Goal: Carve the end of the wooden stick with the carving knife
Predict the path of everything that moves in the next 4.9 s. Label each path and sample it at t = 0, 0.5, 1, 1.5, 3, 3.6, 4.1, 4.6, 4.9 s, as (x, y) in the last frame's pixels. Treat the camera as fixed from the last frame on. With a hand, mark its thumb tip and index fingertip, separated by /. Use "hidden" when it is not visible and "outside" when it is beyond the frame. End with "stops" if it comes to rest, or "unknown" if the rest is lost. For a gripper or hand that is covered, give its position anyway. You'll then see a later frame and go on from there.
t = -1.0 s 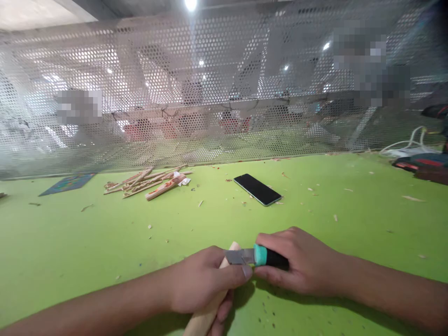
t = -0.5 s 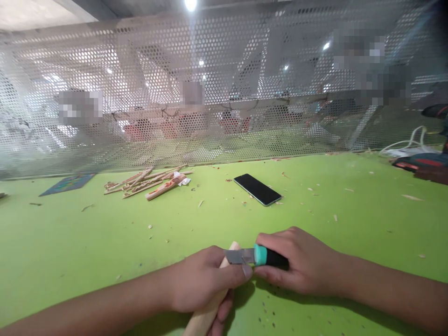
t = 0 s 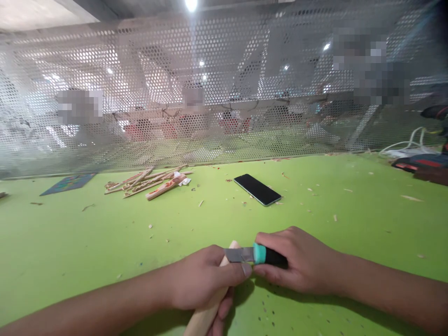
carving knife with teal and black handle: (260, 254) (260, 255) (260, 254) (259, 254) (259, 244) (256, 238) (260, 249) (260, 253) (259, 249)
right hand: (252, 274)/(270, 264) (252, 274)/(270, 265) (252, 275)/(271, 265) (252, 275)/(271, 265) (250, 258)/(268, 257) (247, 252)/(267, 251) (251, 266)/(267, 261) stops

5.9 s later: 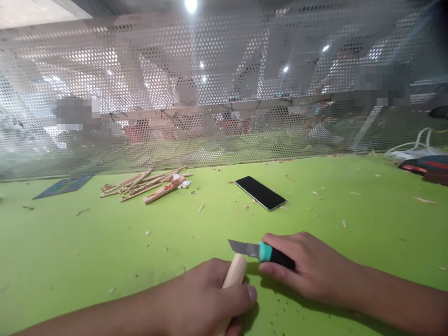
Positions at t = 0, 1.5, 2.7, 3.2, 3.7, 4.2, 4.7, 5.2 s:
pale wooden stick: (223, 316) (225, 310) (224, 304) (222, 306) stops
carving knife with teal and black handle: (265, 252) (263, 252) (266, 268) stops
left hand: (255, 292)/(236, 333) (255, 295)/(235, 333) (254, 294)/(238, 320) (253, 293)/(238, 315) stops
right hand: (256, 269)/(275, 266) (253, 268)/(270, 265) (256, 286)/(273, 281) stops

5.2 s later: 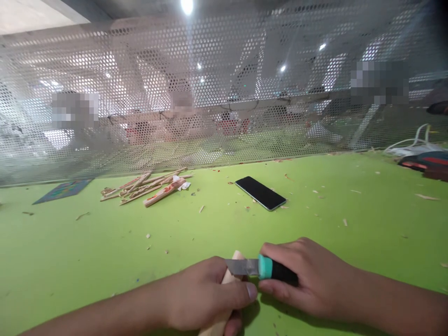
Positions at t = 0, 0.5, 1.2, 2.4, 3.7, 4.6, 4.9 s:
pale wooden stick: (223, 310) (222, 311) (218, 308) (216, 311) (216, 318) stops
carving knife with teal and black handle: (265, 267) (265, 266) (261, 259) (259, 250) (262, 262) stops
left hand: (261, 289)/(238, 318) (260, 291)/(238, 318) (258, 282)/(240, 309) (259, 286)/(239, 313) (261, 296)/(239, 318) (261, 296)/(233, 326) (261, 295)/(236, 321)
right hand: (258, 288)/(277, 280) (258, 288)/(276, 279) (253, 276)/(271, 273) (250, 268)/(268, 265) (255, 282)/(271, 277) stops

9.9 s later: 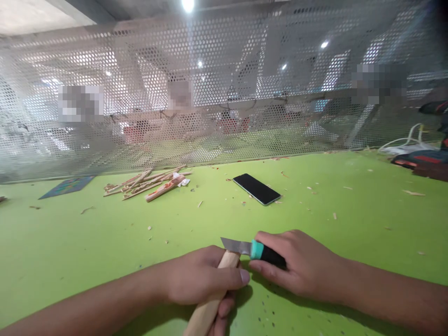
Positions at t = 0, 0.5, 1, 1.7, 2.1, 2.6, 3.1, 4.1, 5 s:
carving knife with teal and black handle: (256, 250) (257, 252) (258, 252) (257, 252) (258, 241) (257, 250) (256, 249) (257, 252) (257, 253)
left hand: (251, 276)/(229, 304) (251, 279)/(225, 309) (251, 281)/(225, 311) (250, 278)/(228, 306) (250, 273)/(229, 302) (250, 274)/(233, 300) (251, 274)/(229, 302) (249, 275)/(236, 297) (250, 274)/(232, 302)
right hand: (248, 265)/(265, 263) (249, 267)/(266, 265) (249, 268)/(265, 266) (250, 268)/(266, 267) (249, 259)/(269, 260) (250, 267)/(268, 265) (248, 262)/(267, 263) (250, 276)/(271, 268) (249, 274)/(270, 267)

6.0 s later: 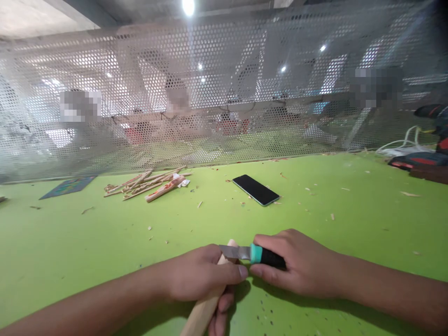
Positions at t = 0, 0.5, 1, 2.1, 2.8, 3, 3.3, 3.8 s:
carving knife with teal and black handle: (256, 254) (256, 254) (254, 251) (254, 239) (256, 252) stops
left hand: (248, 274)/(231, 301) (248, 273)/(231, 299) (244, 278)/(229, 299) (251, 260)/(233, 291) (252, 259)/(233, 289) (248, 254)/(231, 288) (246, 253)/(231, 289) (252, 257)/(233, 290)
right hand: (249, 274)/(268, 266) (249, 274)/(268, 267) (246, 268)/(262, 264) (245, 252)/(262, 255) (249, 272)/(268, 268) (248, 267)/(264, 264) (247, 264)/(265, 262) (248, 267)/(266, 265)

